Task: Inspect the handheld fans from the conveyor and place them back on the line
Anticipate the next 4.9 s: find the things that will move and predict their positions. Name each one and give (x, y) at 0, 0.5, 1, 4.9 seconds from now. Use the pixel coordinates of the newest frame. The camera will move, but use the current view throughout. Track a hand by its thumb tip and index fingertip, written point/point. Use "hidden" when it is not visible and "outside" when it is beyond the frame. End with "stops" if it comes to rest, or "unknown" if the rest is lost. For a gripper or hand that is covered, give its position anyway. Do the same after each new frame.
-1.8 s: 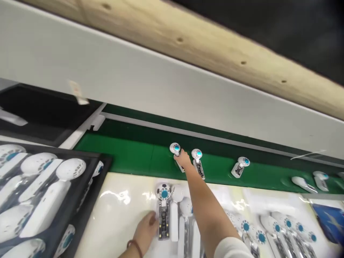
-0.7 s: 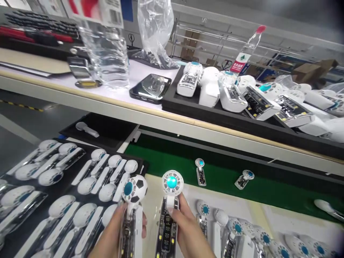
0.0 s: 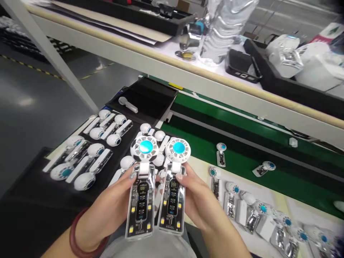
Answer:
white handheld fan: (174, 186) (135, 190) (132, 163) hidden
soccer-pattern handheld fan: (142, 186) (101, 194) (104, 168) hidden
left hand: (136, 173)/(147, 161) (98, 179)/(114, 166) (100, 177)/(105, 167) unknown
right hand: (178, 174)/(176, 153) (135, 173)/(146, 151) (128, 155)/(150, 147) unknown

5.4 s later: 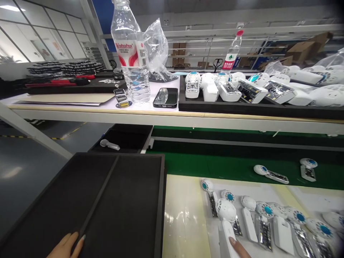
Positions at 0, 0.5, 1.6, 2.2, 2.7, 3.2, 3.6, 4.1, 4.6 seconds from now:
white handheld fan: hidden (173, 227) (131, 238) (112, 179) (117, 166) stops
white handheld fan: hidden (188, 213) (163, 236) (129, 180) (123, 174) (124, 170) stops
white handheld fan: (270, 173) (270, 173) (270, 173) (270, 173) (270, 173) (270, 173) (225, 151) (263, 133) (265, 133)
white handheld fan: (210, 197) (210, 197) (210, 197) (210, 197) (210, 197) (210, 197) (210, 195) (207, 183) (188, 188)

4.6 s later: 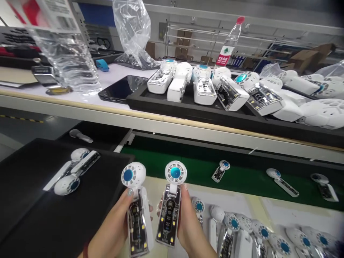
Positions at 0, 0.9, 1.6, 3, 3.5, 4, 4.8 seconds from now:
white handheld fan: (171, 204) (87, 208) (95, 182) (100, 177) stops
white handheld fan: (137, 208) (89, 204) (92, 174) (92, 171) stops
white handheld fan: (221, 171) (221, 171) (221, 171) (172, 173) (178, 173) (175, 188) outside
white handheld fan: (282, 182) (282, 182) (282, 182) (282, 182) (232, 170) (219, 171) outside
left hand: (136, 191)/(145, 187) (82, 201)/(93, 186) (80, 169)/(77, 169) unknown
right hand: (185, 183)/(166, 192) (103, 212)/(108, 194) (93, 183)/(94, 185) (165, 187)/(175, 174) (226, 174)/(232, 170) (215, 173)/(217, 170) (110, 257)/(103, 239)

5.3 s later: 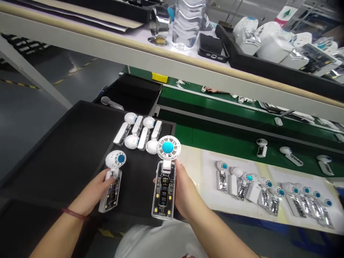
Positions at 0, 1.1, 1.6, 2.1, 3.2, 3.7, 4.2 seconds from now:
white handheld fan: (112, 181) hidden (99, 174) stops
white handheld fan: (166, 178) (113, 182) stops
white handheld fan: (223, 175) (223, 175) (223, 175) (214, 172) (236, 176) (213, 185) hidden
white handheld fan: (234, 181) (234, 181) (231, 176) (222, 176) (242, 180) (230, 182) (198, 175)
right hand: (177, 157)/(162, 162) (163, 168)/(164, 156) (234, 173)/(235, 172) (227, 174)/(227, 169) (262, 159)/(245, 172) (251, 159)/(228, 160) (209, 191)/(201, 161)

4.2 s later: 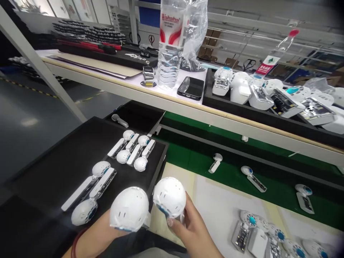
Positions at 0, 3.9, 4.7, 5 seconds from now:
white handheld fan: (169, 201) (132, 200) stops
white handheld fan: (253, 178) (209, 176) (228, 191) (223, 190)
white handheld fan: (216, 163) hidden (156, 202) (160, 203)
right hand: (168, 218)/(172, 186) (207, 188)/(194, 177) (225, 197)/(216, 189) (219, 197)/(212, 191)

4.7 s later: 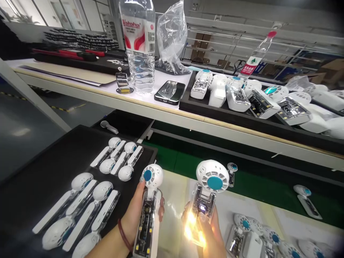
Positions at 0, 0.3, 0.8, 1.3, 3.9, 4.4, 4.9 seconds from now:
white handheld fan: (206, 202) (201, 202) (179, 219) (169, 227) hidden hidden hidden
white handheld fan: (148, 211) (150, 212) (142, 217) (139, 213) hidden hidden hidden
white handheld fan: (232, 174) (232, 174) (232, 174) (232, 174) (173, 192) hidden hidden
white handheld fan: (307, 201) (307, 201) (307, 201) (307, 201) (307, 201) (247, 174) (230, 175)
left hand: (149, 179)/(162, 198) (148, 181)/(160, 196) (145, 189)/(159, 202) (138, 196)/(147, 194) (170, 184)/(176, 184) unknown
right hand: (202, 209)/(198, 199) (196, 210)/(194, 201) (190, 196)/(168, 208) (179, 191)/(163, 205) (176, 215)/(180, 196) (240, 176)/(243, 176) (226, 173)/(219, 173)

